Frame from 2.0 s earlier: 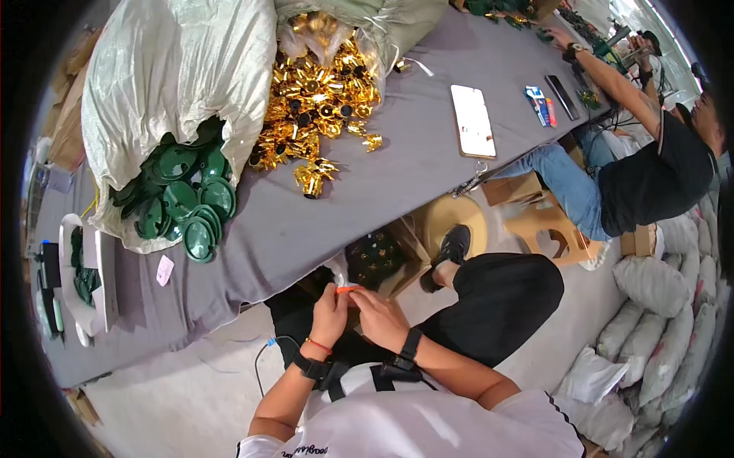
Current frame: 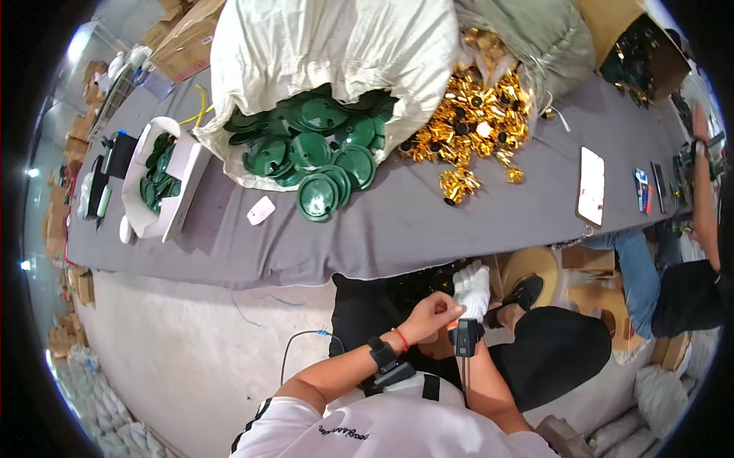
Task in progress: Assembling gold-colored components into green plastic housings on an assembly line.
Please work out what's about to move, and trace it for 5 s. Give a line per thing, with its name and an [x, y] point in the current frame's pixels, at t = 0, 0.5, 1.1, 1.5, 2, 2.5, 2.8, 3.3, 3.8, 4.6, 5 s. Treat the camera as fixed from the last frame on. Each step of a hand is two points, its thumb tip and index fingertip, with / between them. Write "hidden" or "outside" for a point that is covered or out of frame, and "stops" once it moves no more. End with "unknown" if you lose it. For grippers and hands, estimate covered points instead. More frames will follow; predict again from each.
stack of green plastic discs: [321, 192] [321, 192] [287, 210] [265, 211] [270, 209] [275, 208] [264, 217] [253, 235] [330, 263] [387, 290] [393, 315]
gold pronged component: hidden hidden hidden hidden hidden hidden hidden hidden hidden [420, 297] [414, 314]
left hand: [458, 308]/[457, 308] [397, 306]/[384, 283] [318, 219]/[287, 178] [290, 217]/[266, 189] [269, 204]/[269, 181] [257, 205]/[271, 181] [259, 215]/[273, 187] [240, 240]/[255, 204] [339, 289]/[330, 233] [386, 310]/[391, 262] [411, 337]/[402, 293]
right hand: [483, 283]/[464, 274] [423, 319]/[413, 310] [296, 208]/[286, 196] [299, 136]/[292, 104] [313, 157]/[299, 108] [313, 143]/[319, 94] [297, 226]/[277, 187] [325, 165]/[304, 145] [362, 252]/[350, 235] [422, 314]/[419, 287] [411, 317]/[411, 309]

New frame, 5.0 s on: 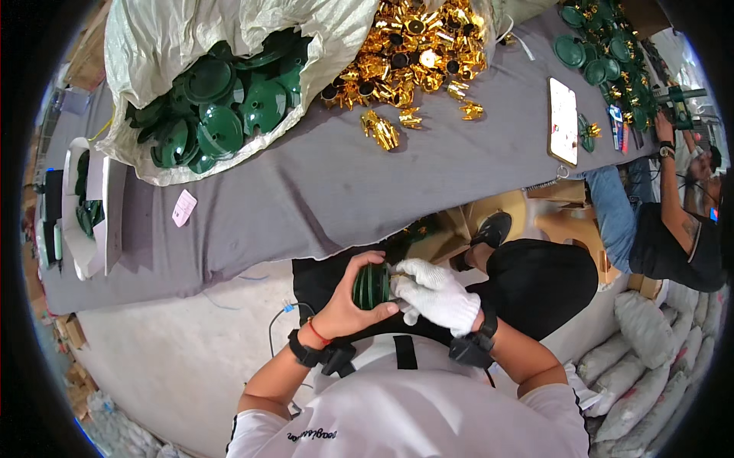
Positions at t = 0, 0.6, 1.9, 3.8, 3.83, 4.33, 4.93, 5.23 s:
stack of green plastic discs: [370, 286] [350, 279] [376, 286] hidden hidden [366, 274] [376, 257] [360, 268]
gold pronged component: [388, 137] [404, 200] hidden hidden hidden hidden hidden hidden
gold pronged component: [471, 110] [471, 110] [471, 110] [471, 110] [471, 110] [389, 278] [387, 272] hidden
gold pronged component: [372, 123] [372, 123] [372, 123] [372, 123] [372, 123] [372, 123] [372, 123] [361, 141]
left hand: [394, 307]/[379, 257] [348, 278]/[368, 249] [380, 282]/[391, 257] [379, 248]/[365, 227] [372, 246]/[362, 229] [351, 245]/[395, 243] [372, 268]/[379, 239] [342, 242]/[363, 237]
right hand: [392, 286]/[390, 275] [386, 214]/[403, 174] [417, 262]/[415, 242] [440, 226]/[442, 215] [458, 214]/[459, 205] [404, 274]/[387, 259] [403, 262]/[407, 259] [365, 154]/[371, 120]

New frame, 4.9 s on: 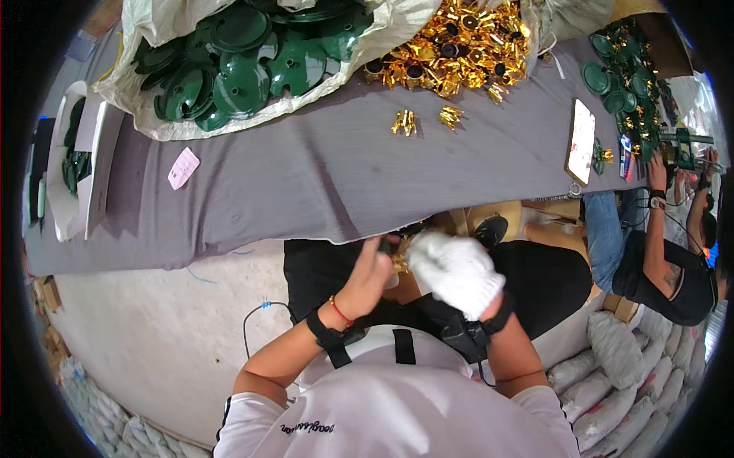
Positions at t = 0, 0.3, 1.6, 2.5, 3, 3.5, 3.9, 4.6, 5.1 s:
stack of green plastic discs: [388, 246] [365, 255] [386, 266] hidden hidden hidden hidden hidden hidden
stack of green plastic discs: hidden hidden hidden hidden hidden hidden hidden [221, 114] [368, 223]
gold pronged component: [404, 121] [396, 124] [405, 272] hidden hidden hidden hidden hidden hidden
left hand: [385, 257]/[391, 227] [350, 226]/[371, 223] [362, 244]/[412, 234] [393, 267]/[398, 239] [334, 4]/outside [306, 38]/[319, 11] [274, 39]/[290, 3] [206, 131]/[208, 101] [343, 237]/[394, 223]
right hand: [418, 254]/[420, 251] [396, 138]/[406, 104] [403, 265]/[395, 262] [446, 246]/[461, 221] [391, 275]/[393, 248] [377, 271]/[379, 241] [375, 278]/[379, 249] [373, 267]/[375, 219] [366, 287]/[408, 201]

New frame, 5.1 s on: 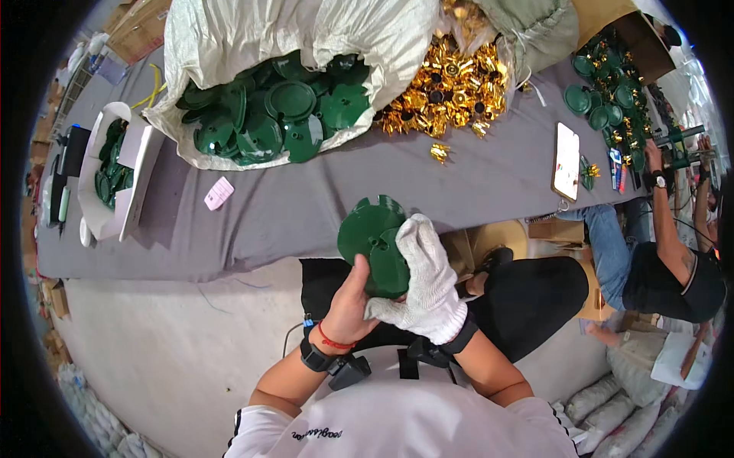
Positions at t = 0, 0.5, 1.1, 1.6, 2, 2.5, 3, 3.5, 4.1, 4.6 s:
stack of green plastic discs: [374, 243] [376, 229] [368, 198] [361, 184] [366, 188] [342, 184] [337, 196] [343, 186] [343, 216] [374, 271]
gold pronged component: [439, 152] [439, 152] [439, 152] [439, 152] [439, 152] [439, 152] [439, 152] [439, 152] [430, 165] [417, 284]
left hand: [353, 255]/[396, 245] [362, 231]/[402, 223] [352, 201]/[389, 184] [354, 188]/[380, 170] [339, 178]/[364, 162] [336, 207]/[345, 191] [303, 201]/[323, 162] [324, 171]/[343, 146] [307, 204]/[348, 175] [350, 249]/[396, 227]
right hand: [373, 297]/[404, 221] [378, 274]/[396, 224] [375, 249]/[393, 184] [381, 207]/[401, 166] [448, 176]/[441, 154] [411, 160]/[419, 129] [337, 225]/[344, 171] [355, 198]/[360, 146] [418, 170]/[435, 150] [405, 292]/[407, 252]

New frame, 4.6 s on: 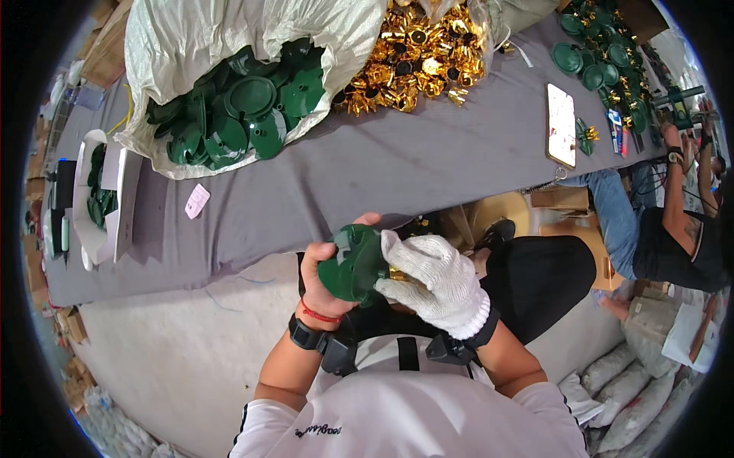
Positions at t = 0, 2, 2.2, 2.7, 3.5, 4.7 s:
stack of green plastic discs: [353, 263] [370, 269] [366, 271] [362, 274] [378, 279] [383, 278]
gold pronged component: hidden hidden hidden [428, 222] [408, 286] hidden
left hand: [324, 244]/[374, 214] [357, 258]/[382, 235] [354, 263]/[380, 237] [357, 283]/[373, 229] [369, 268]/[397, 242] [370, 248]/[390, 238]
right hand: [386, 285]/[382, 242] [435, 238]/[450, 220] [397, 117]/[421, 98] [437, 214]/[424, 203] [403, 293]/[403, 257] [402, 293]/[404, 262]

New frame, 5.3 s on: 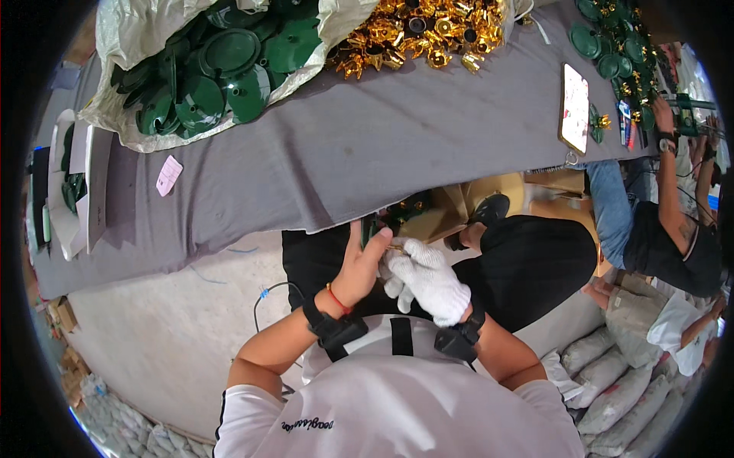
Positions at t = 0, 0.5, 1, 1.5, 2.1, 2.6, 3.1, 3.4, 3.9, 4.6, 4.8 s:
stack of green plastic discs: [368, 232] [361, 240] [378, 259] [384, 231] [369, 250] [379, 254] [383, 263] [378, 238] hidden hidden hidden
gold pronged component: [471, 62] [470, 59] [401, 268] hidden hidden hidden hidden hidden hidden hidden hidden
left hand: [378, 232]/[378, 211] [343, 215]/[361, 209] [348, 226]/[397, 219] [380, 235]/[390, 213] [354, 218]/[379, 214] [349, 231]/[395, 208] [347, 248]/[403, 221] [379, 257]/[383, 208] [385, 244]/[374, 230] [405, 176]/[398, 167] [399, 210]/[392, 199]
right hand: [391, 259]/[384, 253] [456, 71]/[479, 62] [387, 288]/[395, 254] [399, 246]/[403, 247] [433, 69]/[442, 66] [406, 264]/[408, 267] [397, 281]/[405, 276] [401, 250]/[398, 254] [360, 290]/[359, 288] [396, 298]/[393, 290] [379, 258]/[377, 250]

